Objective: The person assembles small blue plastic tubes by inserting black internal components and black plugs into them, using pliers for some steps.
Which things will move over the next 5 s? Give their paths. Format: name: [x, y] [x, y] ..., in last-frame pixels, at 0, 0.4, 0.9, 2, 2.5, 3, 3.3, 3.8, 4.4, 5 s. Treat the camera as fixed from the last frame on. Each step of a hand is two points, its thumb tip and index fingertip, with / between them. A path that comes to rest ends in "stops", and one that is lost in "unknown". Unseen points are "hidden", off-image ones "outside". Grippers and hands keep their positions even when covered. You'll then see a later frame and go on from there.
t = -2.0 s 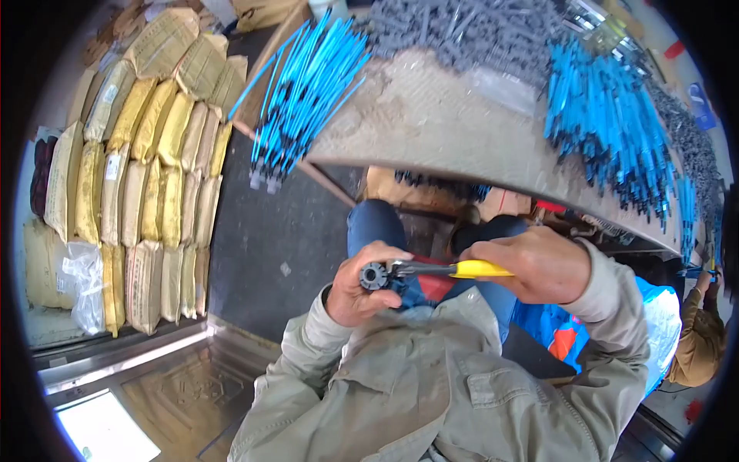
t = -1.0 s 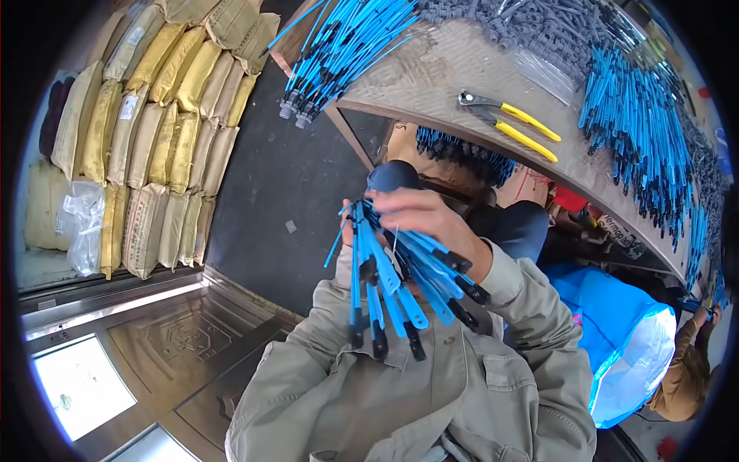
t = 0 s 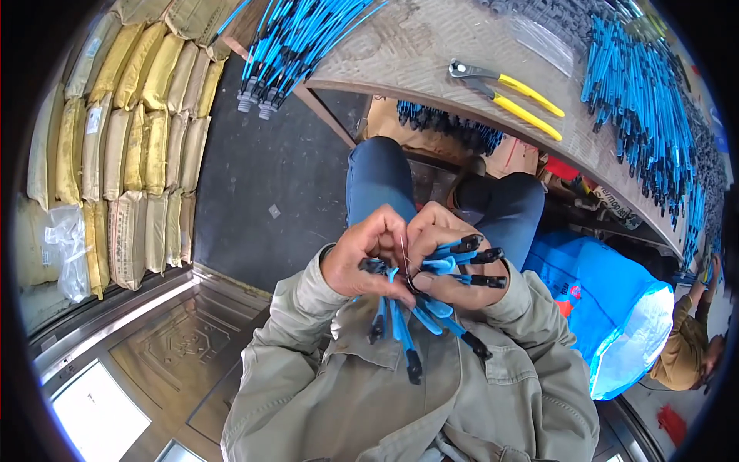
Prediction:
bundle of blue ribs with black tips: [418, 285] [404, 298] [398, 271] [382, 252] [396, 239] [405, 261] [398, 273] [406, 276] [404, 272] [414, 267]
grey plastic tube with notched head: hidden hidden hidden hidden hidden [413, 160] [426, 194] [417, 243] [409, 254] [414, 254]
left hand: [405, 288]/[399, 257] [395, 300]/[391, 288] [385, 277]/[385, 274] [370, 259]/[387, 232] [383, 244]/[395, 215] [392, 267]/[411, 240] [387, 277]/[406, 255] [391, 282]/[402, 258] [400, 274]/[412, 244] [407, 280]/[420, 246]
right hand: [419, 286]/[418, 272] [414, 301]/[415, 286] [408, 272]/[414, 244] outside outside [419, 180]/[398, 130] [429, 206]/[436, 161] [432, 241]/[429, 210] [493, 245]/[413, 238] [438, 262]/[428, 245]

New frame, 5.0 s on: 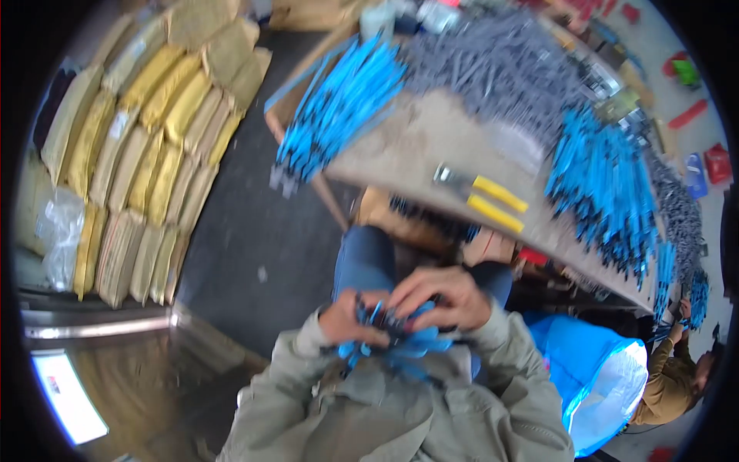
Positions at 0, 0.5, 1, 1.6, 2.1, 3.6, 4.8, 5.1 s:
bundle of blue ribs with black tips: [393, 333] [397, 342] [398, 336] [395, 332] [393, 335] [393, 342] [391, 351] [392, 351]
grey plastic tube with notched head: [394, 320] [394, 323] [405, 298] [423, 288] [432, 291] [395, 320] [394, 343] [393, 340]
left hand: [386, 345]/[398, 318] [390, 350]/[396, 319] [392, 345]/[397, 312] [391, 345]/[399, 325] [388, 340]/[400, 325] [386, 348]/[394, 330] [380, 358]/[392, 338] [388, 351]/[391, 331]
right hand: [412, 328]/[405, 314] [409, 324]/[405, 314] [420, 301]/[425, 289] [460, 282]/[462, 269] [466, 274]/[469, 261] [417, 329]/[409, 323] [405, 355]/[391, 320] [405, 350]/[408, 333]

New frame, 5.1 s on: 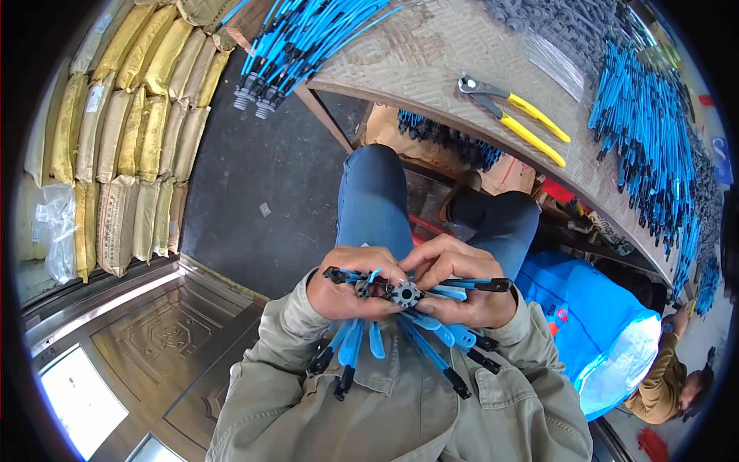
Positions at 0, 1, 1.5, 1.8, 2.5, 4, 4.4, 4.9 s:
bundle of blue ribs with black tips: [404, 310] [411, 305] [417, 310] [412, 311] [404, 310] [404, 323] [403, 329] [406, 334]
grey plastic tube with notched head: [405, 295] [413, 283] [423, 291] [420, 293] [406, 291] [409, 308] [412, 314] [412, 322]
left hand: [399, 306]/[403, 283] [406, 306]/[398, 282] [411, 311]/[404, 287] [400, 311]/[397, 290] [398, 311]/[390, 286] [392, 323]/[403, 294] [387, 321]/[390, 292] [391, 312]/[386, 306]
right hand: [421, 310]/[424, 287] [428, 294]/[427, 281] [431, 298]/[423, 276] [425, 298]/[417, 281] [422, 310]/[409, 276] [416, 324]/[412, 284] [419, 337]/[415, 302] [423, 337]/[416, 308]

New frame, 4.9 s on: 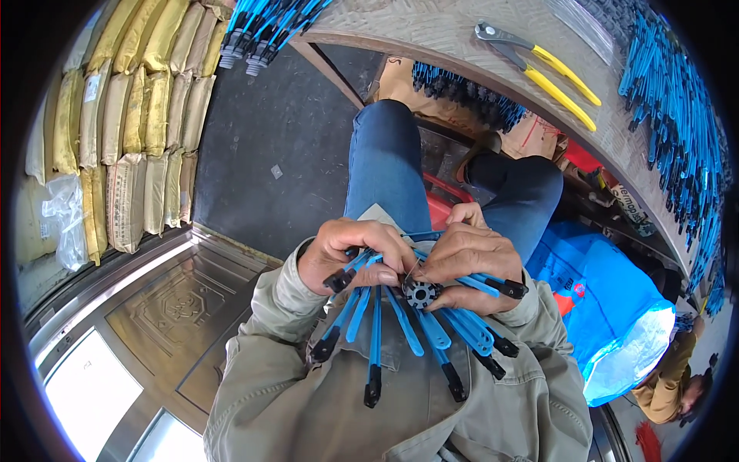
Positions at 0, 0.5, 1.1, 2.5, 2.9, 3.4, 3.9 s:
bundle of blue ribs with black tips: [413, 307] [410, 303] [398, 200] [369, 280] [379, 276] [387, 261] [367, 160]
grey plastic tube with notched head: [420, 293] [414, 290] [405, 190] [369, 276] [379, 278] [386, 260] [362, 174]
left hand: [397, 282]/[393, 275] [392, 282]/[392, 272] [366, 255]/[343, 203] [377, 307]/[385, 261] [408, 299]/[398, 257] [413, 281]/[407, 248] [384, 185]/[383, 163]
right hand: [433, 311]/[425, 279] [428, 307]/[428, 272] [401, 221]/[415, 190] [398, 289]/[396, 276] [392, 288]/[399, 275] [401, 264]/[410, 253] [540, 81]/[560, 77]

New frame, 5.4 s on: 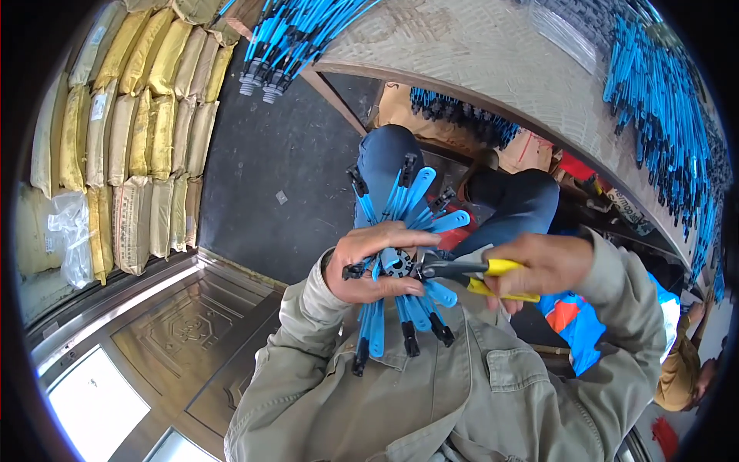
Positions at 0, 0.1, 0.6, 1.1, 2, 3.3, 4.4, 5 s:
yellow-handled pliers: [476, 275] [468, 288] [475, 250] [468, 289] [464, 271] [457, 256] [468, 263] [488, 279]
bundle of blue ribs with black tips: [398, 263] [395, 271] [392, 265] [392, 269] [389, 256] [381, 255] [395, 259] [404, 275]
grey plastic tube with notched head: [396, 262] [393, 271] [391, 268] [393, 270] [385, 258] [380, 258] [393, 262] [398, 278]
left hand: [418, 293]/[430, 244] [413, 305]/[431, 257] [423, 296]/[428, 240] [411, 315]/[431, 255] [413, 301]/[425, 239] [414, 303]/[409, 230] [426, 300]/[420, 252] [418, 322]/[427, 272]
right hand: [490, 287]/[489, 261] [490, 296]/[488, 269] [493, 239]/[485, 220] [506, 335]/[478, 300] [488, 301]/[469, 253] [489, 249]/[481, 235] [493, 279]/[494, 265] [524, 312]/[521, 280]

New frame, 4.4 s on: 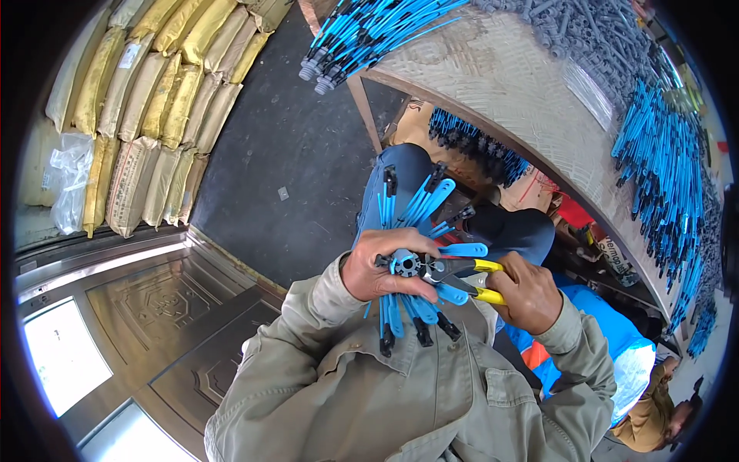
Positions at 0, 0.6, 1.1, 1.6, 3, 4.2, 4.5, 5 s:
yellow-handled pliers: [471, 277] [495, 290] [469, 270] [583, 127] [591, 135] stops
bundle of blue ribs with black tips: [409, 261] [414, 277] [410, 230] [439, 144] [402, 26] hidden hidden hidden
grey plastic tube with notched head: [406, 263] [408, 279] [403, 236] hidden hidden hidden hidden hidden
single blue rib with black tip: hidden hidden hidden hidden hidden hidden [698, 180] [683, 258]
left hand: [432, 304]/[434, 258] [420, 325]/[437, 277] [424, 281]/[431, 235] [430, 153]/[414, 112] [391, 81]/[368, 57] [536, 218]/[550, 215] [535, 236]/[544, 233] [548, 264]/[552, 263]
right hand: [491, 297]/[495, 283] [523, 324]/[523, 295] [486, 294]/[493, 277] [586, 155]/[600, 141] [441, 25]/[428, 62] [663, 153]/[667, 158] [693, 169]/[694, 170] [702, 244]/[702, 237]

